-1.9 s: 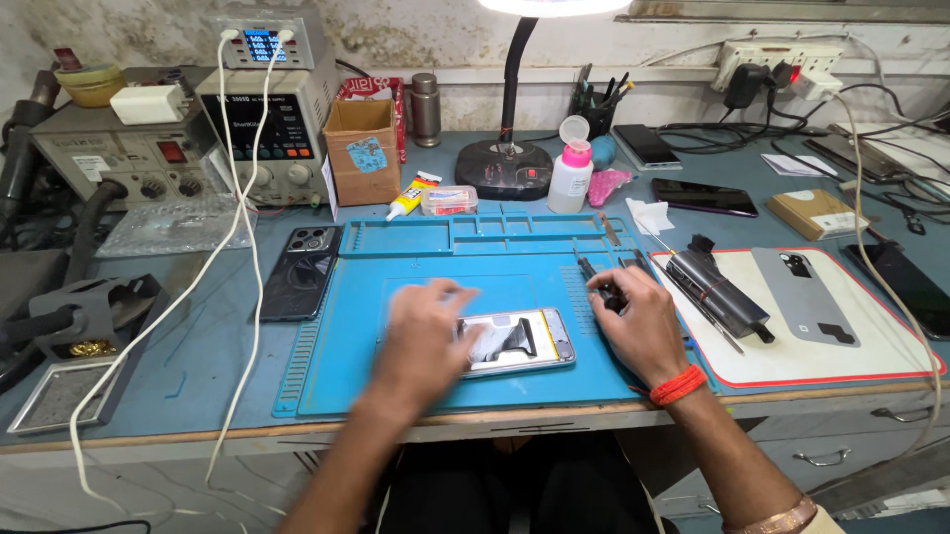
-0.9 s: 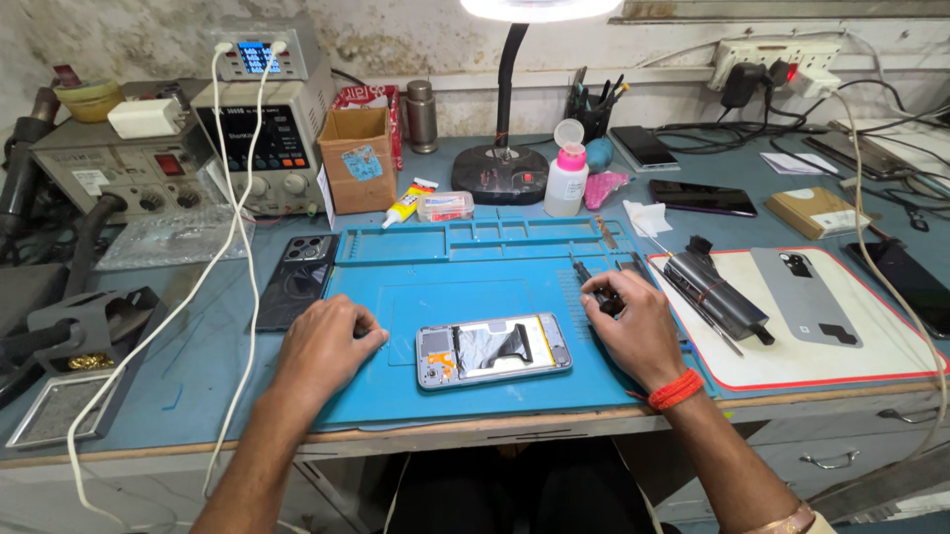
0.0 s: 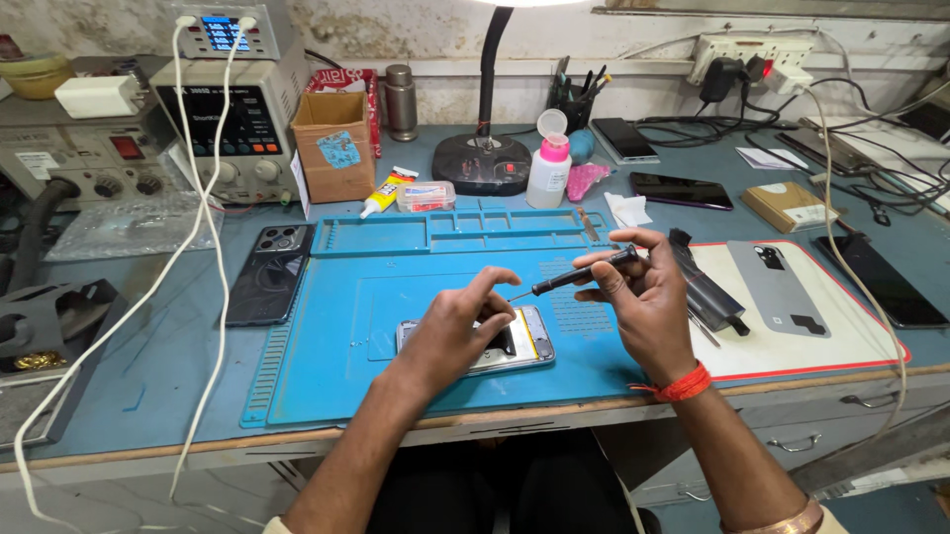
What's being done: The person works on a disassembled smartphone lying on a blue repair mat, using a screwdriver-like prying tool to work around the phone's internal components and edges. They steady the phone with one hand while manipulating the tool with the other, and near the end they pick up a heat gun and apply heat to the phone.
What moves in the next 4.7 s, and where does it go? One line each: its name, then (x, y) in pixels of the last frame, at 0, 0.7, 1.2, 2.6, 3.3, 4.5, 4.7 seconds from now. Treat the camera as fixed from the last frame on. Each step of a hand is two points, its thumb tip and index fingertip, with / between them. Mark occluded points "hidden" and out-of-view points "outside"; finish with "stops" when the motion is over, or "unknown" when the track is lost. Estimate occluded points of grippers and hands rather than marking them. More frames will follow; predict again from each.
black precision screwdriver: (576, 274) (574, 278) (576, 280) (551, 275) (563, 277) stops
left hand: (511, 318)/(515, 283) (513, 326)/(519, 282) (521, 326)/(527, 287) (524, 315)/(539, 267) (523, 309)/(532, 265) (522, 318)/(531, 271) (520, 322)/(531, 286)
right hand: (601, 265)/(611, 243) (592, 265)/(596, 239) (592, 268)/(594, 236) (557, 265)/(546, 235) (569, 267)/(564, 237) (574, 256)/(574, 228) (578, 258)/(578, 230)

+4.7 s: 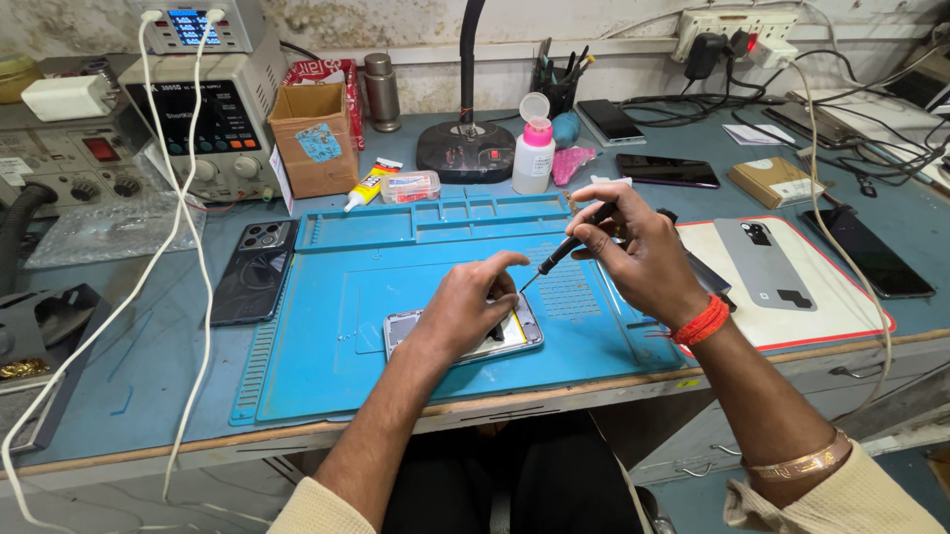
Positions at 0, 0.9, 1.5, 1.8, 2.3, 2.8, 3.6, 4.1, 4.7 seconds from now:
black precision screwdriver: (567, 246) (555, 246) (547, 253) (547, 256) (545, 256) (545, 255) (556, 252) stops
left hand: (516, 302)/(527, 263) (515, 304)/(523, 250) (492, 316)/(528, 261) (496, 314)/(532, 257) (503, 314)/(532, 257) (522, 311)/(522, 305) (526, 309)/(531, 302) (528, 307)/(539, 306) (534, 312)/(533, 302)
right hand: (576, 229)/(575, 199) (563, 241)/(555, 198) (546, 247)/(538, 207) (547, 248)/(535, 208) (548, 250)/(522, 212) (531, 255)/(526, 217) (545, 253)/(557, 219) (545, 259)/(548, 222) (550, 261)/(556, 226)

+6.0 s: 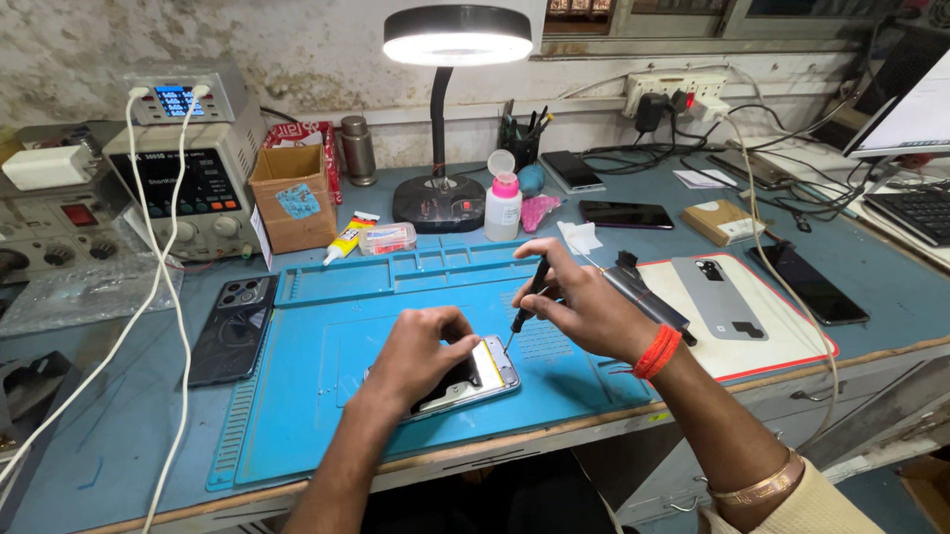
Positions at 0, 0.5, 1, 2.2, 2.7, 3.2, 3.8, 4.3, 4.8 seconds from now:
black precision screwdriver: (527, 301) (526, 294) (547, 292) (544, 301) (542, 301) (541, 300) (541, 300) (543, 292) (547, 289)
left hand: (474, 343)/(468, 340) (483, 342)/(485, 327) (488, 346)/(493, 337) (491, 340)/(491, 334) (489, 340)/(489, 334) (489, 340)/(490, 332) (490, 342)/(493, 333) (488, 323)/(487, 318) (489, 329)/(494, 309)
right hand: (524, 302)/(522, 259) (522, 289)/(529, 237) (548, 278)/(574, 239) (543, 290)/(563, 252) (542, 288)/(561, 250) (541, 288)/(561, 249) (541, 289)/(561, 250) (542, 283)/(566, 245) (552, 277)/(579, 239)

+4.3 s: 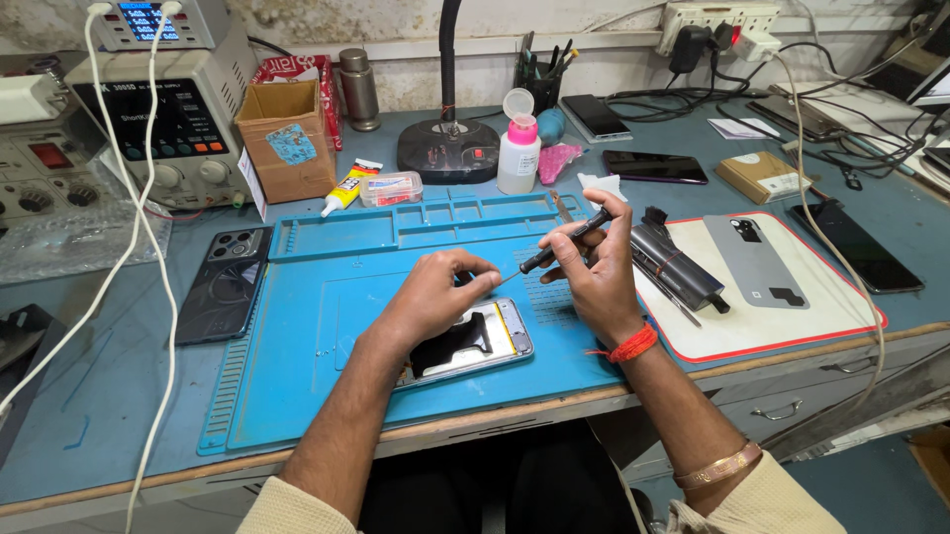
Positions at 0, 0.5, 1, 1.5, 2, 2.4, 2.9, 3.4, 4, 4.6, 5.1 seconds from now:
black precision screwdriver: (557, 248) (561, 245) (561, 248) (531, 236) (439, 267) (409, 287) (397, 303) (405, 299) stops
left hand: (493, 281)/(492, 276) (494, 288)/(501, 266) (494, 292)/(508, 261) (475, 294)/(496, 251) (408, 334)/(414, 297) (384, 363)/(402, 306) (383, 366)/(394, 307) (318, 340)/(323, 299) (341, 358)/(336, 352) stops
right hand: (556, 238)/(585, 195) (568, 231)/(600, 188) (566, 233)/(597, 191) (529, 231)/(554, 162) (440, 271)/(446, 195) (410, 299)/(395, 235) (411, 311)/(375, 247) (405, 307)/(384, 238) (414, 311)/(388, 244) (413, 309)/(390, 244) (405, 312)/(387, 240)

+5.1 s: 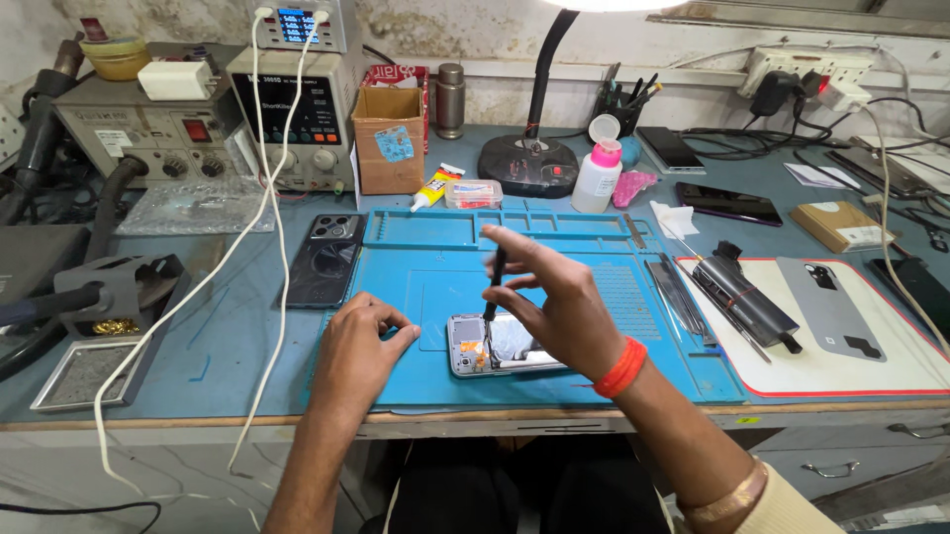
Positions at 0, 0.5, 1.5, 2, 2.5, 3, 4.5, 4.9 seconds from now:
black precision screwdriver: (494, 289) (494, 290) (503, 290) (499, 289) (496, 286) (493, 293) (469, 300) (463, 300)
left hand: (415, 334)/(405, 329) (419, 332)/(412, 321) (418, 337)/(411, 334) (413, 333)/(406, 332) (442, 356)/(434, 317) (454, 360)/(441, 317) (412, 352)/(423, 310) (415, 343)/(406, 333)
right hand: (489, 296)/(487, 225) (493, 294)/(486, 225) (496, 300)/(498, 229) (492, 298)/(494, 229) (496, 287)/(529, 210) (492, 297)/(523, 220) (461, 315)/(454, 238) (459, 311)/(454, 239)

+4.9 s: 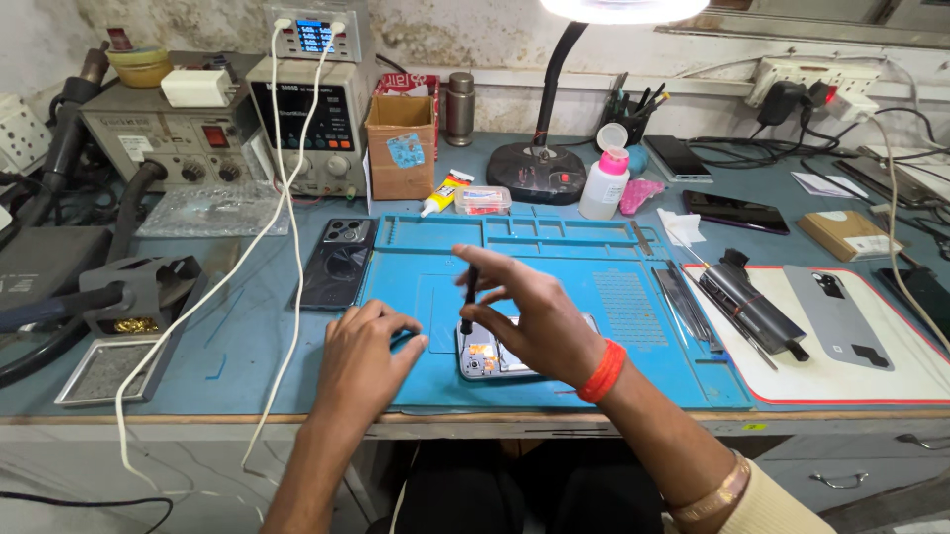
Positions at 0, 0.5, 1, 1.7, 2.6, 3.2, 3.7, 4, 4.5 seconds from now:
black precision screwdriver: (469, 303) (467, 303) (466, 305) (474, 301) (493, 292) (486, 313) (480, 322) stops
left hand: (422, 344)/(413, 334) (427, 337)/(420, 337) (427, 338)/(422, 337) (449, 351)/(439, 326) (460, 362)/(449, 318) (458, 381)/(463, 334) stops
right hand: (465, 314)/(462, 245) (461, 318)/(451, 248) (470, 312)/(454, 246) (466, 316)/(463, 245) (489, 306)/(507, 226) (480, 329)/(484, 254) (479, 336)/(469, 266) (485, 334)/(478, 263) (483, 337)/(480, 266)

